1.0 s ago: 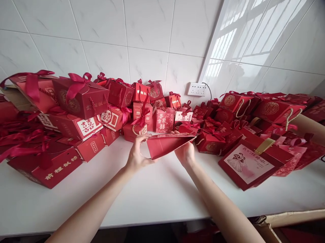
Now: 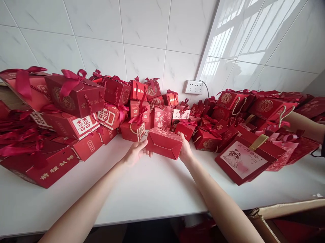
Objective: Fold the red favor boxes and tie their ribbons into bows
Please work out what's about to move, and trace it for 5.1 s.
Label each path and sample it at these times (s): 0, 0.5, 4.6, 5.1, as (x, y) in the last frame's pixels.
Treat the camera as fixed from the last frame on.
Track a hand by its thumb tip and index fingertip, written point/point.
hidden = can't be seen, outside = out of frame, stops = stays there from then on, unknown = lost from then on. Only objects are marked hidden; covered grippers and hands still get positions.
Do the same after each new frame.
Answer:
red floral favor bag with gold characters: (165, 142) (174, 147) hidden hidden
left hand: (148, 140)/(147, 152) (157, 162)/(158, 157) unknown
right hand: (178, 130)/(174, 135) (192, 126)/(190, 138) outside unknown

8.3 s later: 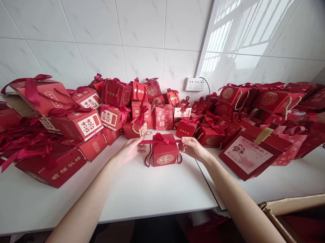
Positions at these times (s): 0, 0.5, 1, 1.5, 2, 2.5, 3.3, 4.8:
dark red favor box with gold emblem, ribbon and cord handles: (165, 151) (165, 151) (163, 151) (164, 153) (163, 154) (163, 160) (162, 164) (160, 174)
left hand: (144, 137)/(143, 142) (143, 138)/(141, 142) (137, 135)/(136, 138) (111, 124)/(115, 130) (147, 80)/(158, 84) (115, 79)/(118, 106) (162, 152)/(160, 151) (159, 158)/(157, 160)
right hand: (181, 140)/(185, 147) (188, 136)/(193, 141) (200, 134)/(203, 139) (211, 127)/(213, 133) (191, 81)/(170, 90) (202, 95)/(207, 117) (166, 149)/(165, 152) (169, 159)/(170, 157)

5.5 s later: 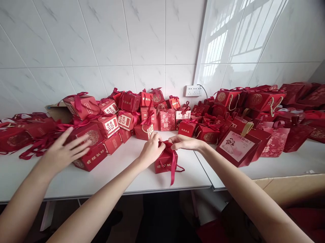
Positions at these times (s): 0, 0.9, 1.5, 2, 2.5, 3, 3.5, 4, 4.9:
left hand: (162, 143)/(161, 142) (156, 136)/(154, 136) (133, 118)/(136, 121) (131, 115)/(129, 118) (155, 101)/(155, 105) (161, 101)/(160, 107) (167, 101)/(165, 106) (167, 100)/(164, 107) (164, 103)/(164, 113)
right hand: (170, 149)/(175, 148) (171, 139)/(168, 137) (185, 122)/(185, 127) (182, 115)/(182, 119) (167, 108)/(167, 114) (173, 104)/(172, 106) (164, 104)/(165, 102) (163, 104)/(168, 92) (161, 121)/(164, 115)

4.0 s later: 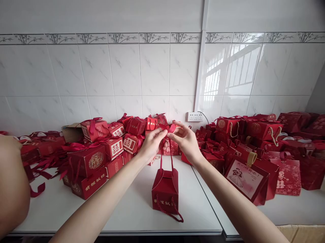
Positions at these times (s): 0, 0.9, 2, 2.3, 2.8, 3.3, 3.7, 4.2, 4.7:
dark red favor box with gold emblem, ribbon and cord handles: (166, 191) (164, 194) (164, 193) (165, 192) (167, 192) (171, 194) (169, 195) stops
left hand: (171, 131)/(168, 135) (168, 133)/(168, 141) (149, 142)/(150, 145) (135, 156)/(133, 159) (133, 171)/(132, 175) (158, 177)/(158, 181) (161, 193)/(152, 201) (157, 187)/(150, 193) (157, 187)/(150, 195)
right hand: (167, 133)/(172, 122) (165, 148)/(168, 142) (183, 147)/(186, 144) (205, 170)/(211, 171) (225, 194)/(237, 196) (188, 184)/(192, 193) (181, 188)/(186, 194) stops

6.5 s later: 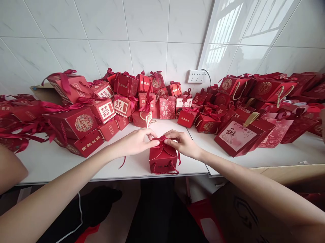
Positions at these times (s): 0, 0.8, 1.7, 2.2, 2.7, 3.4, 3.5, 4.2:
left hand: (159, 142)/(156, 140) (163, 136)/(161, 140) (159, 143)/(162, 147) (162, 134)/(162, 136) (159, 143)/(163, 141) (163, 138)/(163, 140) (163, 139)/(162, 140) (160, 138)/(159, 140)

